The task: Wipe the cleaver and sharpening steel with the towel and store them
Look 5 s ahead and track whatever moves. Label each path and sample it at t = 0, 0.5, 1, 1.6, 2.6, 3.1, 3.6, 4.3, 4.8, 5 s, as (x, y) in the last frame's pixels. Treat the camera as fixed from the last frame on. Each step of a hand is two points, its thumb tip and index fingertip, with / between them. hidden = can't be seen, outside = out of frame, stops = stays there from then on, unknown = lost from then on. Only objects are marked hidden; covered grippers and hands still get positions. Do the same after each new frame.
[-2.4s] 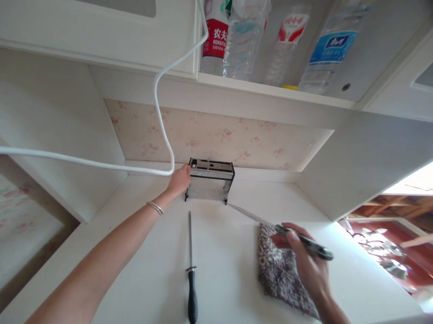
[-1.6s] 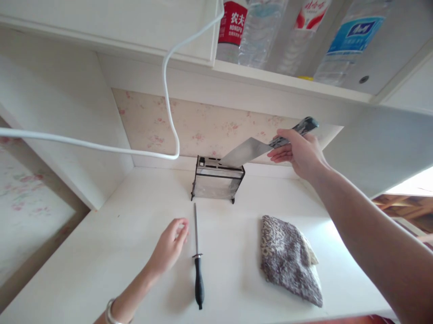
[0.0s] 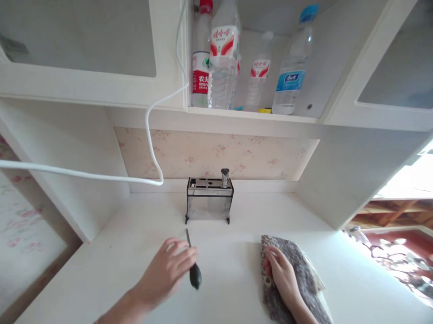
black-handled sharpening steel: (191, 257) (193, 161) (200, 150) (202, 151) (203, 152) (211, 158) (213, 171) (212, 176) stops
left hand: (190, 259)/(202, 257) (198, 150)/(194, 151) (201, 140)/(196, 140) (204, 144)/(200, 143) (206, 145)/(202, 144) (216, 150)/(212, 150) (217, 168)/(215, 169) (217, 179)/(213, 173) (194, 177)/(191, 183) (196, 180)/(197, 186)
right hand: (267, 248)/(264, 246) (280, 250)/(275, 249) (279, 249)/(275, 248) (277, 251)/(272, 252) (271, 251)/(267, 250) (266, 252)/(263, 251) (265, 252)/(262, 252) (264, 252)/(260, 252) stops

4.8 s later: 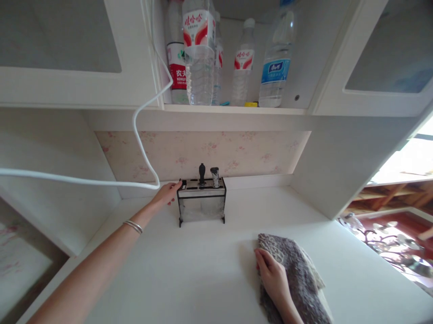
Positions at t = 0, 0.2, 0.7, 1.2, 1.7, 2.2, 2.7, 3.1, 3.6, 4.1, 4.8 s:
steel cleaver with dark handle: (216, 183) (216, 183) (228, 180) (274, 168) (290, 169) (284, 170) stops
black-handled sharpening steel: (202, 181) (202, 181) (213, 180) (258, 169) (274, 169) (271, 170) stops
metal knife rack with black frame: (202, 200) (202, 201) (214, 203) (257, 188) (272, 186) (266, 188) stops
gray-brown patterned towel: (292, 277) (292, 277) (292, 277) (292, 277) (292, 277) (288, 266) (317, 260) (313, 260) stops
left hand: (182, 181)/(180, 187) (185, 183)/(187, 189) (194, 186)/(195, 190) (245, 176)/(240, 178) (256, 173)/(254, 177) (206, 223)/(206, 225) (181, 270)/(182, 276) (194, 259)/(198, 265) (196, 264)/(198, 277) stops
right hand: (257, 253)/(254, 254) (257, 254)/(254, 255) (256, 255)/(253, 256) (257, 249)/(253, 251) (257, 247)/(252, 249) (251, 250)/(247, 253) (281, 243)/(280, 249) (206, 267)/(201, 275) (196, 280)/(192, 284) stops

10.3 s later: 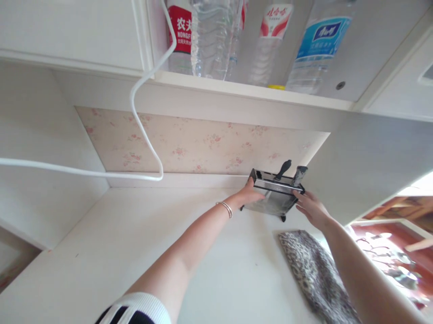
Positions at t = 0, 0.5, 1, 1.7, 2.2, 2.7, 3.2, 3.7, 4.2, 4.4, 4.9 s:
steel cleaver with dark handle: (298, 180) (268, 179) (213, 182) (206, 187) (206, 187) (206, 187) (206, 187) (206, 190) (203, 171) (192, 168) (84, 269)
black-handled sharpening steel: (279, 175) (248, 175) (192, 180) (184, 187) (188, 179) (167, 138) (98, 257) (53, 314) (47, 323) (49, 318) (41, 318)
metal knife rack with black frame: (273, 195) (244, 197) (193, 203) (187, 207) stops
left hand: (268, 198)/(257, 179) (227, 210)/(230, 180) unknown
right hand: (293, 191)/(293, 189) (265, 198)/(265, 185) (211, 206)/(212, 189) (205, 259)/(207, 242) (206, 283)/(199, 277) (208, 287)/(202, 276) (210, 243)/(210, 229) (196, 189)/(202, 181) (197, 153)/(205, 147) (179, 147)/(192, 132) outside

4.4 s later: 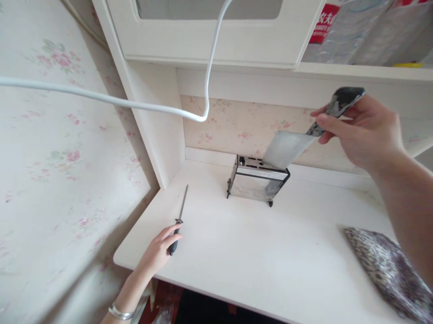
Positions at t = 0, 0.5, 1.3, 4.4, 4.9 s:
steel cleaver with dark handle: (302, 140) (225, 191) (197, 215) stops
gray-brown patterned towel: (386, 270) (386, 270) (386, 270) hidden (286, 249)
left hand: (166, 244)/(183, 238) (172, 236)/(178, 234) (168, 231)/(174, 223) (169, 197)/(168, 194) (166, 205)/(167, 203)
right hand: (317, 118)/(319, 109) (226, 221)/(216, 222) (191, 240)/(187, 242) unknown

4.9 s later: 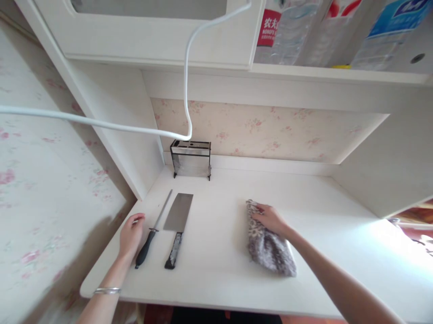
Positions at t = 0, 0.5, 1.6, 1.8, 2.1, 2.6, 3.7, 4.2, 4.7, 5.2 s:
steel cleaver with dark handle: (178, 226) (178, 226) (172, 220) stops
gray-brown patterned towel: (269, 241) (200, 220) stops
left hand: (143, 217)/(144, 215) (140, 220)/(142, 218) (142, 219)/(143, 217) (141, 219)/(141, 217) (143, 218)/(143, 216) (245, 241)/(250, 246) (244, 233)/(247, 236) (241, 230)/(242, 230) stops
right hand: (254, 212)/(254, 209) (193, 200)/(195, 193) (168, 267)/(161, 253) (173, 271)/(164, 258) (223, 261)/(221, 269) (245, 240)/(238, 238) (246, 237)/(240, 238) (245, 233)/(238, 236) stops

